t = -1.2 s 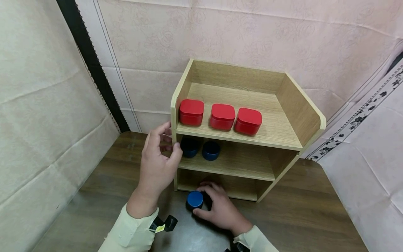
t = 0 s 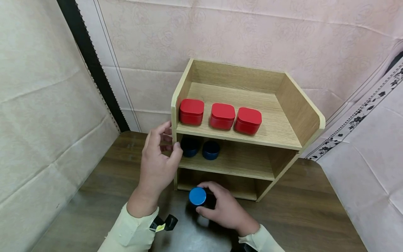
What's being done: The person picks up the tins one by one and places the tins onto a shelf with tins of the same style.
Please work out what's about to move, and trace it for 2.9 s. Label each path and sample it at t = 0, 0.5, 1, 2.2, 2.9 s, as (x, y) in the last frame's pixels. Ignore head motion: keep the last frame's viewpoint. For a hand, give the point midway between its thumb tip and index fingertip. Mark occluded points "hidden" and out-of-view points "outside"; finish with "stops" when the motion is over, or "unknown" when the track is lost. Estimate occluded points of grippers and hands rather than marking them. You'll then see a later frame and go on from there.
round blue tin: (198, 197) (198, 198) (204, 194) (233, 154) (231, 153)
right hand: (195, 199) (195, 199) (201, 194) (232, 152) (231, 152)

